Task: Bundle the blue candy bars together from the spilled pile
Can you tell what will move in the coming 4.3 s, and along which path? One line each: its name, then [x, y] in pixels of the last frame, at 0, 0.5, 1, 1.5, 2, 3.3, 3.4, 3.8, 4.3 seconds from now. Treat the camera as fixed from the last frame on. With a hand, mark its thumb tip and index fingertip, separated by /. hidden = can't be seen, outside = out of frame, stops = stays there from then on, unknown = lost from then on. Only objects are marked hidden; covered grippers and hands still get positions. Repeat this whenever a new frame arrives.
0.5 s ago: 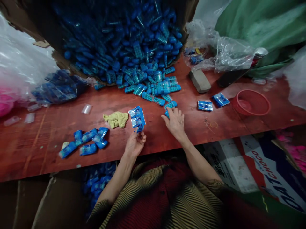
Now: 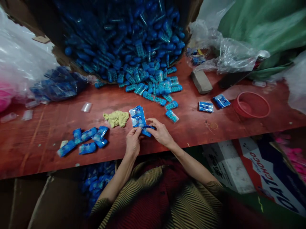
blue candy bottle: [172, 116] [172, 116] [172, 116] [172, 116] [164, 118] [165, 118] [165, 118] [165, 118] [161, 123]
blue printed wrapper sleeve: [146, 131] [145, 128] [147, 131] [145, 129] [145, 130] [152, 134] [152, 135] [147, 131] [145, 132]
left hand: [142, 127]/[141, 130] [140, 126]/[141, 130] [142, 127]/[141, 132] [141, 128]/[141, 131] [141, 129]/[142, 133] [148, 133]/[146, 135] [148, 133]/[145, 135] [142, 130]/[143, 132] [139, 129]/[142, 133]
right hand: [147, 128]/[145, 121] [148, 129]/[147, 120] [148, 131]/[145, 121] [158, 119]/[157, 114] [162, 122]/[162, 117] [149, 135]/[148, 119] [149, 136]/[146, 121] [153, 127]/[151, 118] [161, 125]/[159, 119]

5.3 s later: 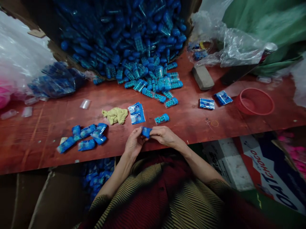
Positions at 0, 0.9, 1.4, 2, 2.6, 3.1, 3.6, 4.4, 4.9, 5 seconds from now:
blue candy bottle: [162, 119] [159, 120] [160, 122] [155, 129] [153, 130] [151, 130] [147, 131] [146, 131] [147, 131] [144, 131]
blue printed wrapper sleeve: [146, 132] [145, 130] [143, 128] [141, 127] [142, 129] [145, 129] [144, 130] [146, 131] [147, 131] [143, 131]
left hand: [143, 127]/[141, 129] [139, 126]/[141, 128] [136, 126]/[138, 128] [136, 126]/[137, 126] [135, 124]/[135, 127] [138, 124]/[136, 128] [140, 126]/[140, 125] [147, 129]/[148, 125] [147, 130]/[150, 129] [146, 129]/[149, 128]
right hand: [150, 137]/[147, 141] [161, 121]/[157, 115] [158, 127]/[156, 119] [154, 134]/[151, 124] [154, 135]/[150, 126] [151, 135]/[149, 126] [150, 133]/[146, 126] [148, 139]/[145, 120] [151, 137]/[146, 125] [150, 137]/[145, 126]

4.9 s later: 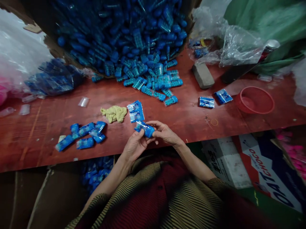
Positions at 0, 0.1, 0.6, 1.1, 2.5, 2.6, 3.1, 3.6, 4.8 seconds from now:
left hand: [146, 128]/[149, 127] [145, 127]/[148, 127] [146, 128]/[149, 127] [145, 126]/[151, 126] [149, 129]/[151, 132] [147, 128]/[150, 132] [146, 126]/[150, 129] [142, 125]/[144, 126] [133, 125]/[133, 129]

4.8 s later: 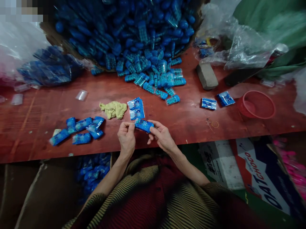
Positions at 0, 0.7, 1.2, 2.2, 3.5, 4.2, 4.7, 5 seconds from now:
blue candy bottle: [145, 125] [147, 128] [145, 129] [143, 128] [142, 133] [144, 133] stops
blue printed wrapper sleeve: [144, 125] [146, 128] [145, 129] [143, 128] [141, 132] [144, 133] stops
left hand: [133, 123]/[133, 127] [143, 124]/[141, 119] [139, 125]/[135, 130] [135, 125]/[134, 129] [141, 127]/[141, 129] [144, 130]/[144, 130] stops
right hand: [149, 128]/[148, 121] [152, 129]/[150, 125] [152, 130]/[149, 126] [152, 132]/[152, 124] [146, 140]/[145, 131] [151, 135]/[152, 126] stops

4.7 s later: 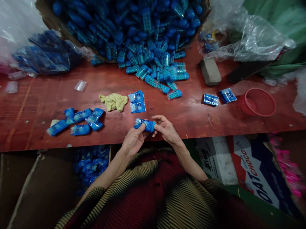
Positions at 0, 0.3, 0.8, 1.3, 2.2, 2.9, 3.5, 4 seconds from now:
blue candy bottle: [145, 125] [146, 126] [145, 126] [145, 127] [152, 121] [149, 125] [147, 124] [144, 123]
blue printed wrapper sleeve: [145, 125] [146, 126] [145, 126] [145, 127] [151, 121] [149, 125] [147, 124] [144, 123]
right hand: [153, 126]/[152, 118] [153, 126]/[152, 119] [153, 127]/[151, 122] [152, 127]/[151, 121] [154, 124]/[151, 120] [151, 126]/[151, 123] [149, 127]/[151, 126] [146, 130]/[148, 125]

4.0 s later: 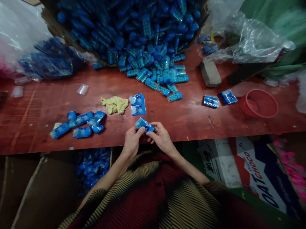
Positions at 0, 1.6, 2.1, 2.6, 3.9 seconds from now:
bunch of wrapped blue candy bottles: [81, 125] [75, 125] [65, 145] hidden hidden
left hand: [146, 127]/[145, 127] [75, 112]/[66, 106] [66, 143]/[69, 137] unknown
right hand: [146, 132]/[149, 128] [97, 136]/[88, 116] [75, 157]/[64, 142] [80, 148]/[76, 131] [161, 40]/[162, 34]

